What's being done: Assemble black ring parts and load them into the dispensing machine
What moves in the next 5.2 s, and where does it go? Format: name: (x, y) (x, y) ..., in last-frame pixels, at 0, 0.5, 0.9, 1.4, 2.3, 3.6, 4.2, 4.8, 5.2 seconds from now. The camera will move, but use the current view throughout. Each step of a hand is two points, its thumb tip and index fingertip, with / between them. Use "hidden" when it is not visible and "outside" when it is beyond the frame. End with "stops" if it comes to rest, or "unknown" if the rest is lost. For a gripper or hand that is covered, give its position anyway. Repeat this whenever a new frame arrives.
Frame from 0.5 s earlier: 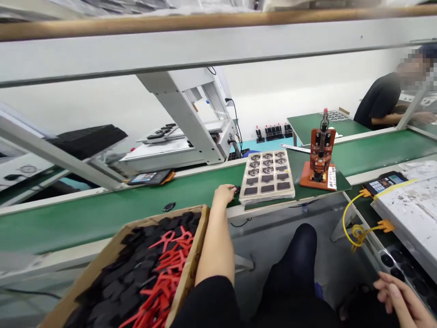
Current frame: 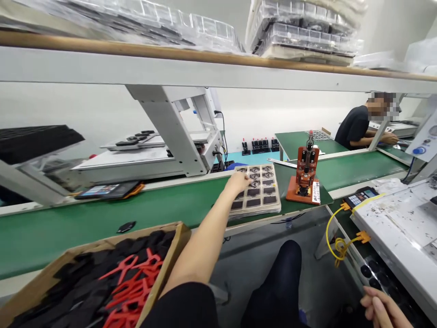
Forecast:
black ring part: (247, 177) (295, 178) outside outside outside hidden hidden hidden hidden
black ring part: hidden hidden hidden hidden outside (425, 256) (370, 282) stops
left hand: (251, 180)/(248, 177) (292, 181)/(292, 181) (429, 278)/outside outside outside (422, 262)/outside (362, 291)/(375, 285) (363, 287)/(376, 285) (366, 291)/(378, 286)

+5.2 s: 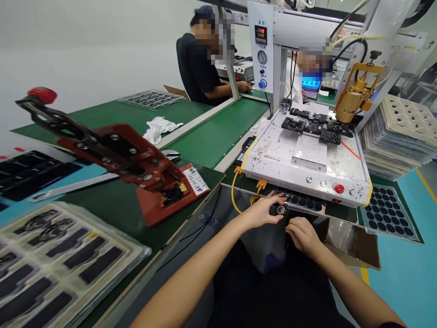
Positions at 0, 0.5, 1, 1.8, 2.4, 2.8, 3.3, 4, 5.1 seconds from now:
black ring part: (280, 210) (288, 220) (289, 227) (291, 231) (292, 231) (294, 233) (295, 232) (294, 229) (290, 224)
black round disc cover: hidden (309, 219) (309, 223) (305, 231) (298, 231) (293, 230) (293, 231) (293, 227) (290, 223)
left hand: (281, 218)/(284, 209) (295, 229)/(288, 213) (287, 224)/(291, 216) (286, 226)/(292, 217) (287, 228)/(293, 218) (288, 228)/(294, 217) (290, 229)/(296, 217) (292, 236)/(294, 217) (287, 228)/(289, 227)
right hand: (289, 227)/(286, 229) (310, 216)/(309, 216) (311, 219)/(313, 222) (309, 227)/(312, 235) (301, 226)/(305, 235) (298, 228)/(301, 236) (298, 228)/(302, 236) (295, 231)/(296, 225) (291, 226)/(290, 225)

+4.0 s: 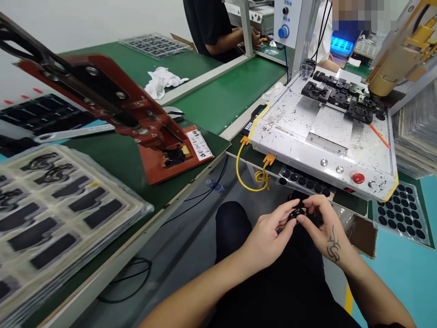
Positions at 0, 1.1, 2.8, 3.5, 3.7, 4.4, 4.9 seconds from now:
black ring part: hidden hidden hidden hidden hidden (368, 113) (388, 92)
black ring part: hidden hidden outside (332, 175) (355, 167) outside (393, 126)
left hand: (296, 221)/(301, 201) (293, 212)/(295, 211) outside (323, 183)/(336, 184) (341, 167)/(365, 156) (368, 120)/(362, 116) (387, 104)/(385, 95)

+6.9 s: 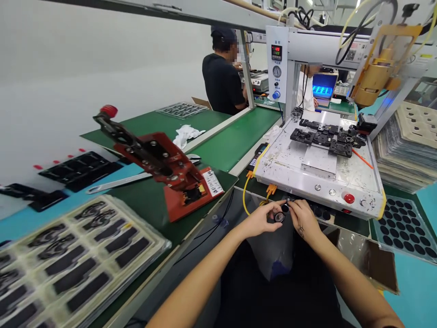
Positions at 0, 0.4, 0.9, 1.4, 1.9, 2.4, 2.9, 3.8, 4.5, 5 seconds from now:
black ring part: (279, 217) (279, 216) (278, 217) (283, 216) (291, 230) (296, 237) (297, 238) (297, 240) stops
black round disc cover: hidden hidden hidden hidden (312, 230) (319, 232) (310, 235) (310, 235) (295, 237) (295, 237)
left hand: (280, 227)/(280, 216) (279, 224)/(280, 215) (278, 225)/(279, 217) (284, 225)/(285, 215) (299, 240)/(290, 222) (292, 231)/(297, 222) (290, 231)/(296, 223) (289, 230)/(297, 225) (290, 234)/(298, 224) (292, 235)/(299, 225)
right hand: (291, 210)/(283, 206) (286, 210)/(285, 204) (287, 219)/(279, 218) (302, 229)/(298, 229) (312, 227)/(315, 228) (321, 228)/(324, 235) (312, 228)/(316, 239) (313, 229)/(317, 240) (301, 235)/(305, 244) (300, 234)/(304, 243)

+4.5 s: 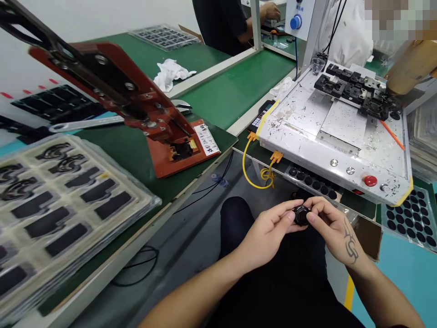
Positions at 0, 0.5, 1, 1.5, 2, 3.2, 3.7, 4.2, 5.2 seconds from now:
black ring part: (300, 216) (300, 215) (301, 213) (299, 206) (299, 207) outside outside hidden hidden
black ring part: hidden hidden hidden hidden hidden hidden hidden (160, 135) (421, 164)
black round disc cover: (302, 215) (301, 214) (301, 211) (300, 206) (299, 207) hidden hidden hidden hidden
left hand: (299, 213)/(306, 201) (299, 214)/(307, 202) (300, 220)/(305, 202) (301, 215)/(299, 202) (297, 216)/(298, 213) outside unknown
right hand: (309, 213)/(312, 222) (307, 212)/(310, 221) (305, 214)/(310, 216) (305, 206)/(305, 208) (302, 212)/(300, 208) (289, 205)/(288, 195) unknown

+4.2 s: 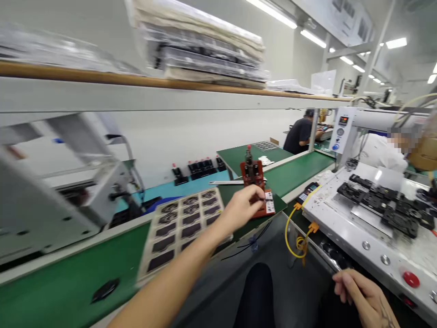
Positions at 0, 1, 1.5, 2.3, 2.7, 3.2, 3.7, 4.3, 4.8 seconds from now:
black ring part: hidden hidden (414, 203) (389, 192) (361, 204) (343, 238) (359, 297) (358, 297) (366, 291)
black ring part: (263, 198) outside outside (406, 206) (408, 206) hidden hidden hidden hidden
left hand: (260, 200)/(263, 200) (406, 209)/(408, 200) (420, 211)/(415, 205) (391, 202)/(390, 191) (362, 212)/(363, 202) (342, 246)/(346, 235) (356, 313)/(369, 304) (355, 310)/(365, 303) (366, 303)/(372, 293)
right hand: (342, 274)/(333, 285) outside outside (405, 210)/(404, 209) (405, 208)/(406, 210) outside (397, 305)/(389, 300) (373, 302)/(364, 290) outside

